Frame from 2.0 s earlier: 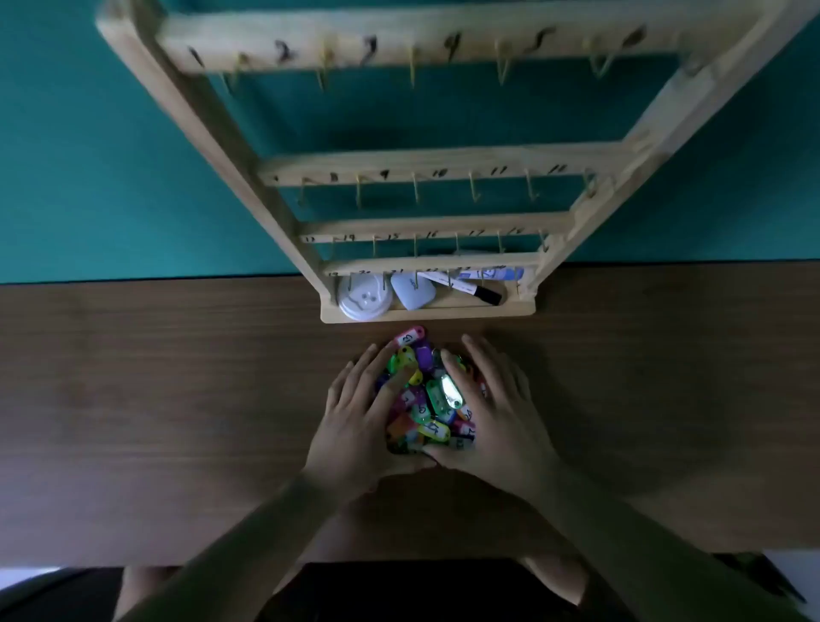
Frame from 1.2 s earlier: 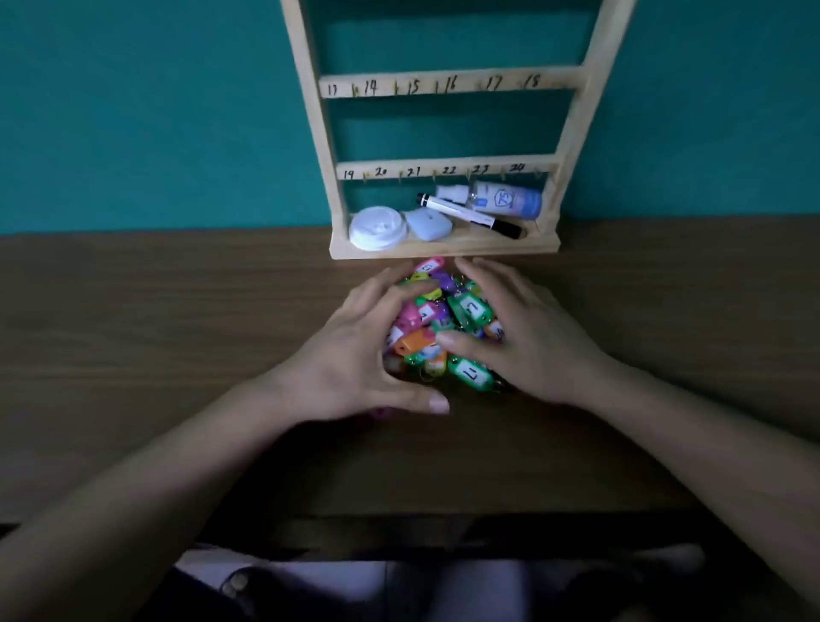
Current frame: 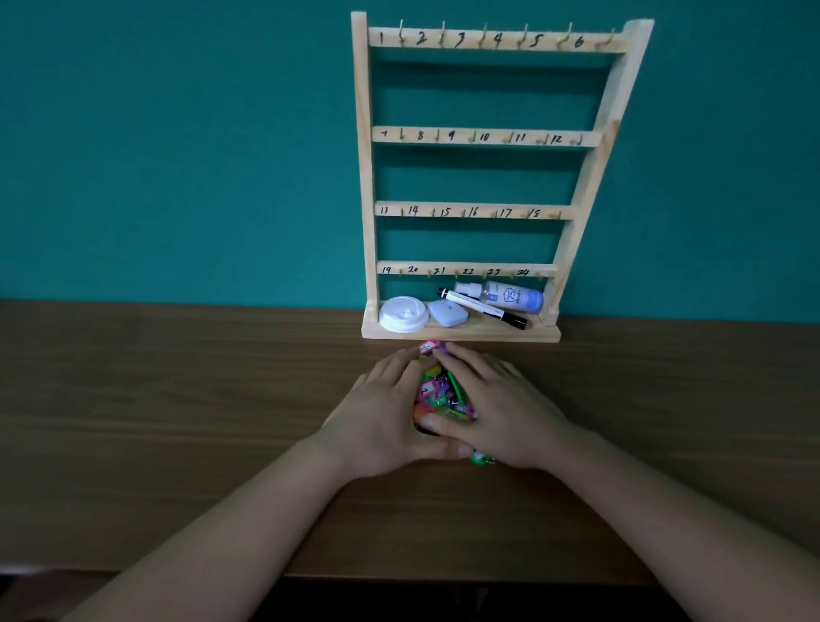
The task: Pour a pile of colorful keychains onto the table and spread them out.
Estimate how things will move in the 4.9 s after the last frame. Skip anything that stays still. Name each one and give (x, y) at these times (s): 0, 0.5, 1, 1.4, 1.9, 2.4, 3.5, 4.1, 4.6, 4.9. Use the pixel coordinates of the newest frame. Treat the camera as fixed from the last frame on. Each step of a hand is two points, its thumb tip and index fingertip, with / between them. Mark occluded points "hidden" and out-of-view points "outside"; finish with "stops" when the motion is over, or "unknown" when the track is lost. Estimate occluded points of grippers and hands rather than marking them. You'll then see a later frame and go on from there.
pile of colorful keychains: (441, 398) (340, 426) (325, 448) stops
green keychain numbered 2: hidden hidden hidden (322, 368) (322, 368) (319, 368) (358, 347) hidden hidden hidden
purple keychain numbered 23: hidden (317, 367) (305, 372) (297, 355) (305, 357) (291, 347) (273, 337) stops
yellow keychain: hidden hidden (311, 395) (311, 395) (311, 395) (311, 395) (312, 399) (291, 383) (294, 373) (283, 352)
left hand: (467, 448)/(440, 351) (356, 477)/(335, 374) (308, 384)/(325, 352) (274, 361)/(312, 338) (302, 362)/(311, 352) (276, 346)/(287, 329) (316, 385)/(331, 361) (282, 366)/(306, 351) (286, 383)/(300, 369) (274, 358)/(285, 342)
right hand: (424, 417)/(436, 343) (312, 452)/(326, 360) (372, 362)/(360, 345) (349, 345)/(332, 332) (360, 347)/(332, 330) (349, 365)/(322, 364) (382, 358)/(361, 350) (362, 368)/(344, 367) (311, 384)/(306, 387) (318, 371)/(308, 381)

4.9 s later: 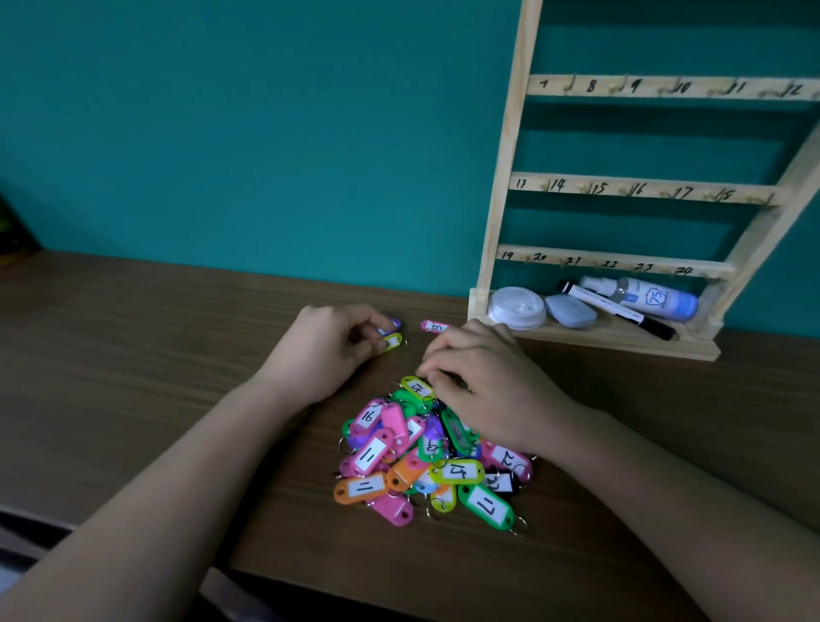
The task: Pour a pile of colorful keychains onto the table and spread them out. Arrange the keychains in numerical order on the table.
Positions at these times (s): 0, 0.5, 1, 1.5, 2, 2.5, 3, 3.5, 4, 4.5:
black keychain numbered 1: hidden hidden (425, 377) (423, 375) (423, 377) (500, 343) (536, 358) (522, 365) (522, 365) (531, 368)
green keychain numbered 2: hidden hidden hidden hidden hidden (486, 357) (491, 352) (480, 348) (529, 337) (559, 373)
yellow keychain: (389, 341) (373, 349) stops
yellow keychain numbered 24: (416, 387) (416, 387) (440, 363) stops
green keychain numbered 10: (410, 401) (410, 401) (405, 381) (398, 372) (397, 374) (415, 362) hidden hidden hidden (421, 355)
left hand: (376, 345)/(389, 329) (394, 374)/(399, 344) (398, 370)/(401, 354) (391, 376)/(388, 368) (392, 371)/(396, 362) (394, 352)/(423, 332) (484, 348)/(488, 335) (471, 342)/(464, 344) (502, 336)/(517, 327) (517, 363)/(539, 354)
right hand: (430, 368)/(415, 376) (449, 366)/(417, 357) (457, 356)/(436, 348) (423, 377)/(425, 364) (435, 374)/(437, 361) (512, 336)/(516, 337) (537, 353)/(546, 354) (539, 340)/(537, 342) (537, 334)/(538, 331) (562, 355)/(549, 355)

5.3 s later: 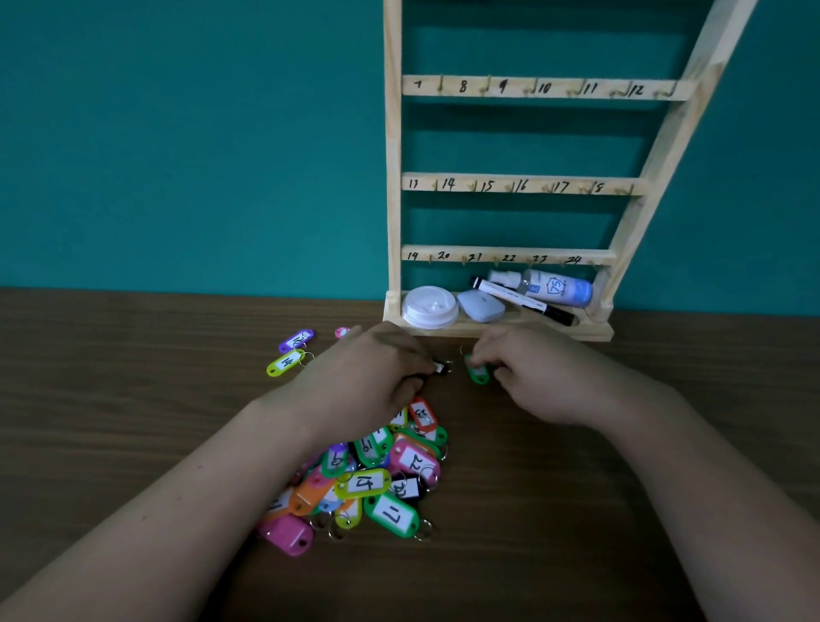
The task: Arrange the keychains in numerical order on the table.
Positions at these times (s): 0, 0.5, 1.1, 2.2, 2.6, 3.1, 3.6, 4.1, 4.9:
black keychain numbered 1: (438, 368) (440, 362) (444, 361) (441, 352) stops
green keychain numbered 2: (477, 371) (475, 369) (463, 358) (460, 352) stops
yellow keychain numbered 24: (347, 371) (347, 371) (347, 371) (347, 371) (336, 354) (309, 336) stops
orange keychain: hidden hidden hidden hidden hidden hidden hidden (377, 385) (364, 359)
purple keychain numbered 21: hidden hidden hidden (369, 404) (369, 404) (359, 399) (338, 389) hidden hidden
left hand: (419, 375)/(442, 361) (445, 373)/(443, 353) (453, 372)/(443, 362) (325, 367)/(359, 350) (309, 371)/(350, 344) (317, 395)/(370, 367) (294, 391)/(341, 358) (328, 401)/(373, 370) (316, 369)/(350, 339)
right hand: (501, 369)/(460, 356) (497, 359)/(466, 356) (487, 371)/(460, 359) (430, 369)/(392, 363) (411, 379)/(375, 361) (412, 383)/(374, 351) (412, 377)/(371, 356) (419, 365)/(384, 338) (407, 369)/(372, 333)

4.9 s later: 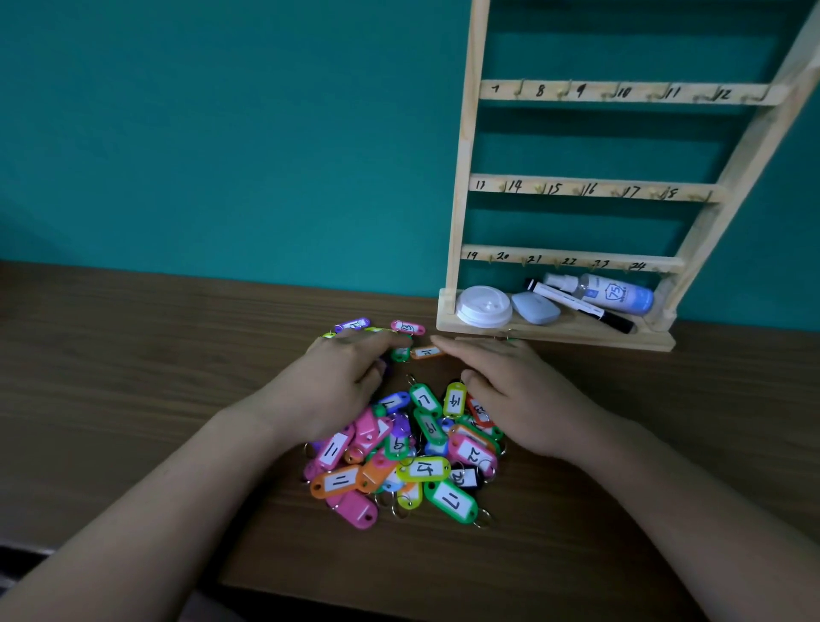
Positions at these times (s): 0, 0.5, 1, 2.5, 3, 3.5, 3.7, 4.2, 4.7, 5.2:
orange keychain: (427, 351) (409, 342) stops
green keychain numbered 7: (425, 398) (419, 384) hidden (379, 357) stops
yellow keychain numbered 14: (455, 399) (451, 396) (432, 378) (396, 353) stops
blue keychain numbered 7: (392, 403) (392, 403) hidden (401, 374) (398, 373) stops
pink keychain numbered 16: hidden hidden hidden (320, 415) (293, 399) hidden hidden hidden hidden hidden
pink keychain numbered 10: (365, 425) (365, 425) (365, 425) (365, 425) (365, 416) (395, 392) (393, 396) (395, 382) (410, 359) (455, 342)
purple keychain numbered 18: hidden hidden hidden hidden hidden (313, 411) (306, 412) (315, 396) (339, 344) (342, 369)
left hand: (377, 358)/(410, 333) (378, 382)/(428, 352) (387, 384)/(437, 355) (327, 404)/(336, 378) (322, 376)/(328, 362) (334, 379)/(339, 372) (326, 376)/(327, 371) (324, 403)/(325, 383) (333, 352)/(334, 341) (335, 370)/(345, 363)
right hand: (465, 364)/(432, 328) (477, 375)/(440, 363) (479, 371)/(441, 321) (437, 389)/(402, 352) (414, 408)/(368, 394) (421, 385)/(387, 372) (406, 378)/(394, 373) (385, 387)/(394, 371) (409, 361)/(416, 358) (463, 345)/(456, 339)

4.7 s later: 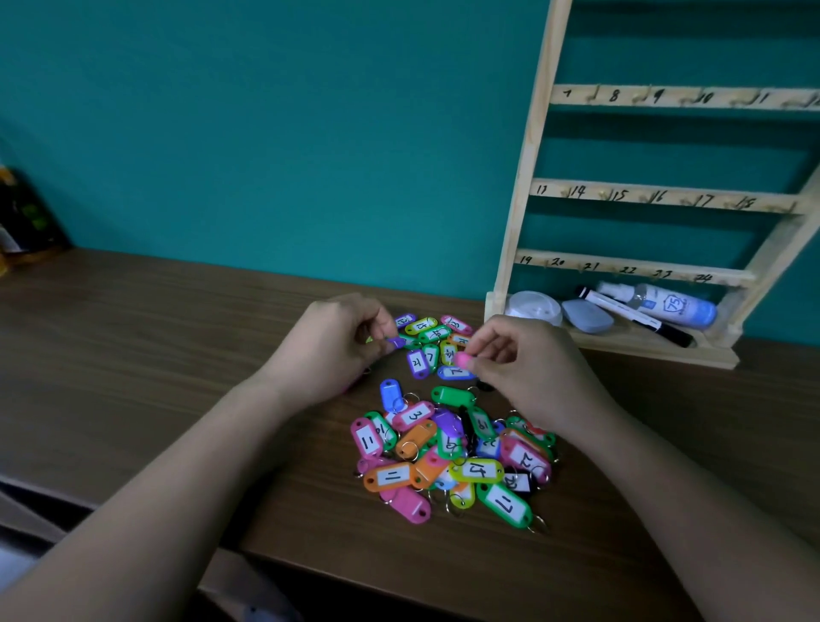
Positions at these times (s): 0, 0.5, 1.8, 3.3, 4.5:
pink keychain numbered 10: (465, 360) (505, 346) hidden hidden hidden
purple keychain numbered 18: (398, 341) (398, 366) (393, 356) stops
left hand: (386, 349)/(389, 338) (386, 367)/(396, 361) (365, 361)/(394, 343) (361, 387)/(376, 370) (415, 384)/(409, 355)
right hand: (462, 362)/(469, 360) (513, 350)/(506, 343) (470, 381)/(446, 384) (486, 390)/(470, 385) (464, 400)/(421, 409)

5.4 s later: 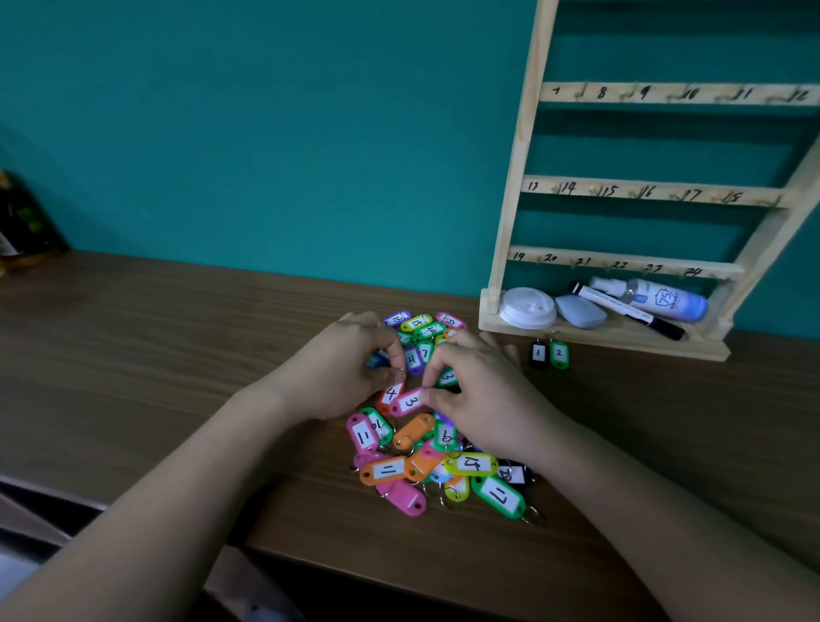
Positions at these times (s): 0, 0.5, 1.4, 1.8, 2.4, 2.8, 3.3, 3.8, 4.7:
pink keychain numbered 3: (409, 401) (495, 369) (578, 354) (582, 356) (587, 361) (587, 366) (589, 366) (592, 366) hidden
red keychain numbered 4: (389, 395) (449, 368) (515, 389) (515, 389) (513, 391) (510, 392) (550, 389) (634, 359) hidden
left hand: (401, 377)/(400, 372) (459, 344)/(451, 343) (521, 366)/(512, 364) (518, 364)/(512, 366) (517, 369)/(509, 369) (513, 368)/(505, 369) (536, 367)/(528, 366) (515, 366)/(513, 367) (436, 369)/(428, 353)
right hand: (415, 387)/(427, 385) (512, 356)/(511, 352) (589, 336)/(586, 331) (595, 342)/(579, 331) (623, 350)/(587, 335) (639, 382)/(578, 365) (549, 383)/(547, 387) (634, 357)/(638, 348) (550, 389)/(532, 385)

